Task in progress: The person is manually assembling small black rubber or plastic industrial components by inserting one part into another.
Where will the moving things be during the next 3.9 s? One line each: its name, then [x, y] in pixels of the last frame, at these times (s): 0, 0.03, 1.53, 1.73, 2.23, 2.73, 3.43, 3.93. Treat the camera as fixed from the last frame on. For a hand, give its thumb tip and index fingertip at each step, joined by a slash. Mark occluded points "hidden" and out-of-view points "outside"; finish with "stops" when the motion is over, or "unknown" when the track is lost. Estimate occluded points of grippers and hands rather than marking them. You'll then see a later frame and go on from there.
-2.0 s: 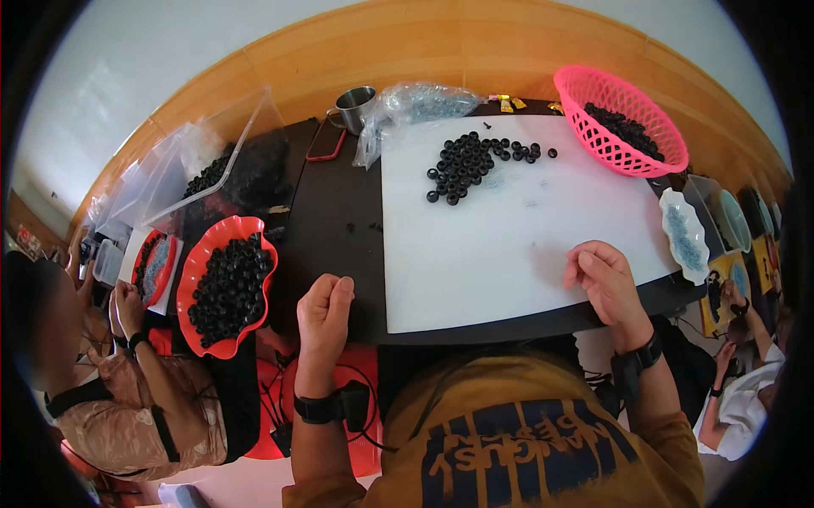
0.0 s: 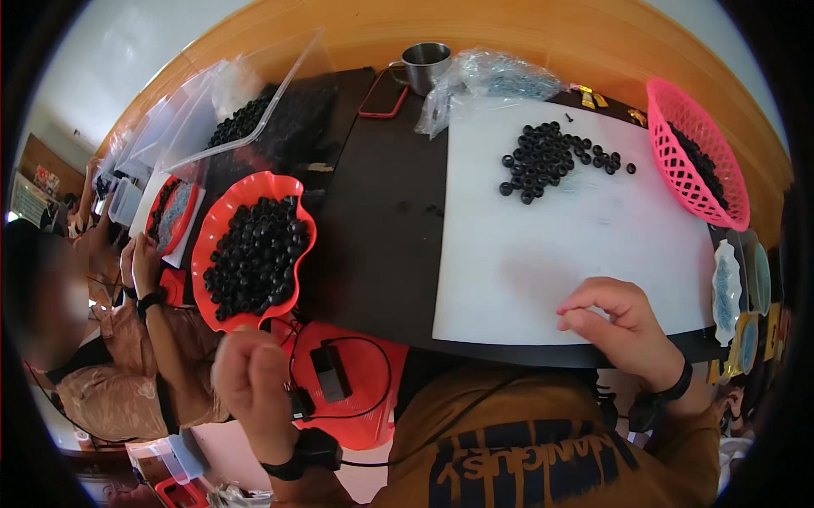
red scalloped bowl of black parts: [253, 253] [253, 253] [268, 255] [313, 259] [371, 258] [382, 249] [385, 244] [387, 242]
left hand: [274, 338]/[277, 351] [248, 338]/[254, 350] [209, 322]/[206, 320] [225, 326]/[225, 324] [366, 341]/[373, 322] [371, 251]/[384, 218] [348, 274]/[369, 240] [378, 221]/[384, 210]
right hand: [570, 319]/[561, 314] [552, 321]/[543, 314] [329, 295]/[327, 284] [397, 305]/[385, 292] [459, 314]/[456, 300] [468, 320]/[461, 306] stops

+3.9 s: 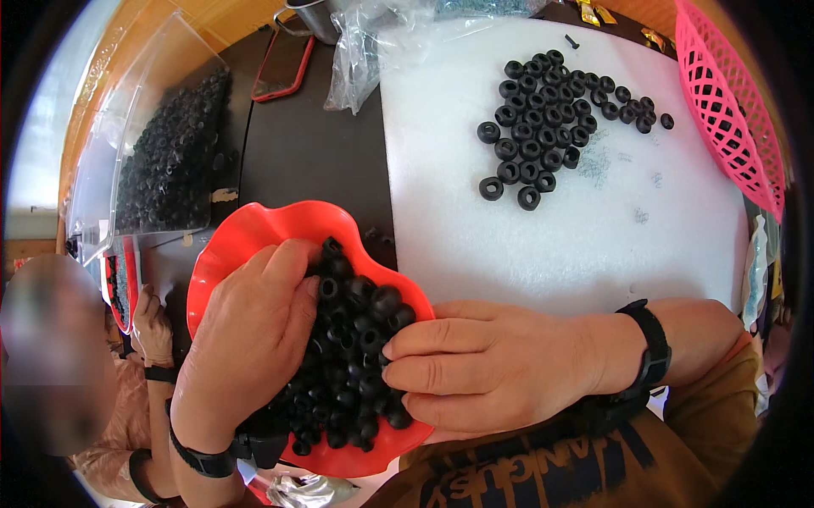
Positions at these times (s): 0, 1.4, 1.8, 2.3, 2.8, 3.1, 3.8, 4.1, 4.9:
small handful of black plastic parts: hidden [298, 315] [279, 324] [358, 376] [278, 331] hidden hidden hidden hidden
left hand: [301, 284]/[306, 260] [279, 260]/[312, 295] [302, 299]/[313, 301] [386, 300]/[411, 323] [277, 322]/[295, 294] [223, 385]/[210, 323] [248, 397]/[200, 326] [348, 437]/[240, 351] [305, 373]/[248, 267]
right hand: [451, 413]/[443, 402] [430, 437]/[405, 392] [426, 421]/[423, 392] [456, 431]/[435, 406] [430, 447]/[397, 412] [320, 438]/[289, 349] [309, 395]/[305, 367] [301, 396]/[299, 357] [289, 334]/[285, 304]

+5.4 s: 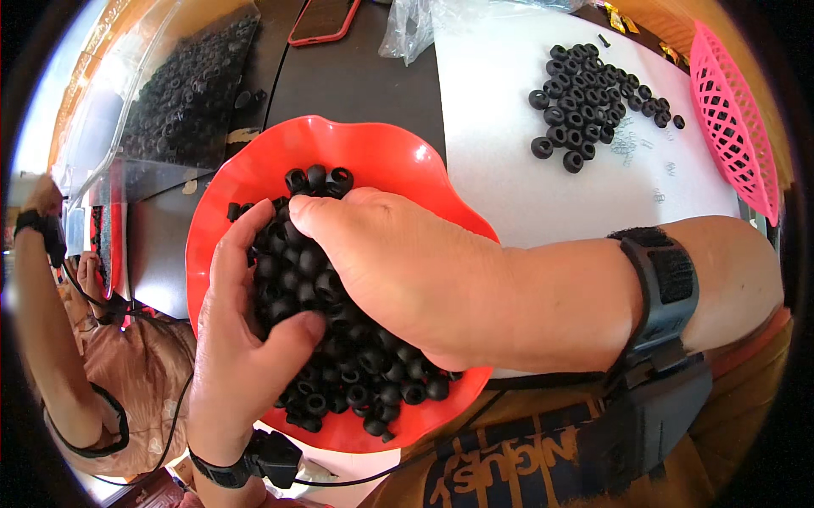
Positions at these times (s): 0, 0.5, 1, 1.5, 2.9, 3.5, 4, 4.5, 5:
large handful of black plastic parts: [303, 260] [302, 264] [298, 251] [305, 237] [262, 277] [274, 279] [286, 277] [477, 276] [627, 206]
left hand: [309, 316]/[271, 210] [239, 310]/[237, 272] [271, 278]/[287, 245] [261, 253]/[280, 225] [199, 312]/[198, 239] [157, 335]/[153, 267] [171, 352]/[159, 289] outside [624, 340]/[625, 267]
right hand: [261, 265]/[272, 241] [280, 244]/[289, 246] [290, 229]/[290, 258] [312, 202]/[293, 253] [260, 174]/[232, 241] [261, 174]/[236, 241] [262, 161]/[242, 231] [519, 139]/[486, 239] [670, 152]/[639, 169]

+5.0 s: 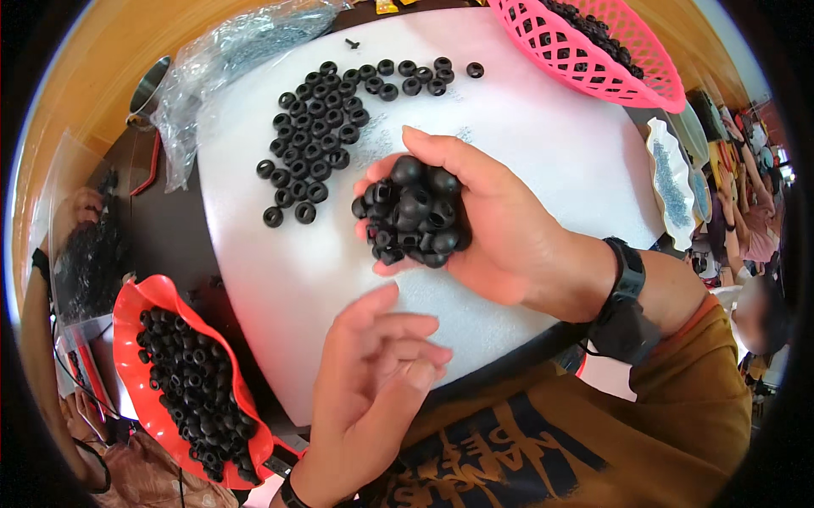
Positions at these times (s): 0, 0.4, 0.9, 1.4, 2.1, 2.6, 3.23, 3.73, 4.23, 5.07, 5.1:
red scalloped bowl of black parts: [191, 384] [191, 384] [191, 384] [191, 384] [191, 384] [186, 379] [189, 367] [194, 361] [195, 368] [181, 372] [180, 372]
left hand: [427, 372]/[401, 293] [433, 291]/[383, 222] [408, 302]/[380, 231] [371, 331]/[330, 260] [159, 453]/[155, 431] [167, 441]/[158, 417] [185, 417]/[180, 400] [179, 397]/[178, 369] [183, 386]/[189, 364] [165, 351]/[185, 337] [163, 349]/[184, 336]
right hand: [418, 132]/[374, 181] [404, 141]/[374, 161] [424, 138]/[382, 138] [406, 165]/[377, 146] [222, 420]/[204, 400] [227, 406]/[234, 396] [252, 401]/[256, 388] [247, 401]/[256, 393] [257, 410]/[260, 399] [214, 404]/[220, 395] [212, 405]/[217, 396]

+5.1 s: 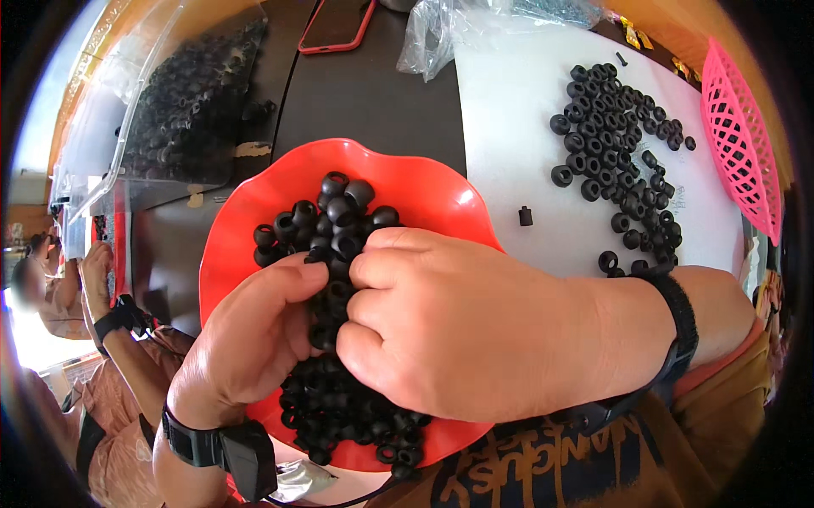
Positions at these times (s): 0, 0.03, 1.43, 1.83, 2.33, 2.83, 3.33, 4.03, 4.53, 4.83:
red scalloped bowl of black parts: [351, 305] [352, 305] [388, 313] [388, 313] [388, 313] [388, 313] [388, 313] [388, 313] [374, 302] [382, 297]
handful of black plastic parts: [326, 305] [325, 305] [350, 367] [518, 298] [530, 226] [521, 233] [535, 238] stops
left hand: [315, 263]/[352, 254] [313, 260]/[352, 252] [386, 309]/[435, 317] [647, 231]/[620, 246] [624, 234]/[607, 215] [610, 248]/[594, 210] [571, 324]/[544, 267] [309, 351]/[319, 329] [299, 375]/[315, 348] [353, 372]/[372, 354]
right hand: [395, 361]/[405, 349] [393, 362]/[402, 350] [596, 354]/[594, 347] [601, 368]/[601, 358] [589, 366]/[586, 358] [602, 366]/[594, 349] [601, 366]/[599, 355] [503, 410]/[486, 389] [441, 405]/[445, 376] [455, 404]/[465, 381]

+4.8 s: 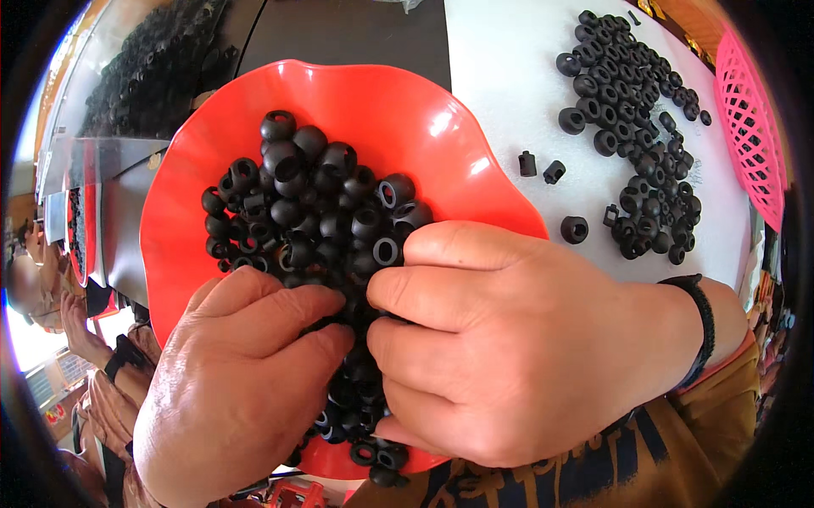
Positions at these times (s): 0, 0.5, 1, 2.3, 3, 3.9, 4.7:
red scalloped bowl of black parts: [337, 267] [335, 263] [331, 271] [312, 296] [248, 240] [268, 236] [268, 236]
few small black plastic inserts: hidden hidden hidden [359, 316] [102, 378] [739, 264] [744, 228]
left hand: [309, 360]/[331, 339] [264, 335]/[272, 306] [300, 320]/[304, 279] [348, 293]/[344, 276] [192, 300]/[161, 236] [621, 265]/[640, 229] [589, 168]/[575, 157]
right hand: [434, 404]/[446, 376] [392, 400]/[396, 372] [439, 401]/[442, 381] [403, 385]/[420, 364] [287, 344]/[298, 325] [720, 244]/[719, 235] [765, 310]/[760, 259]

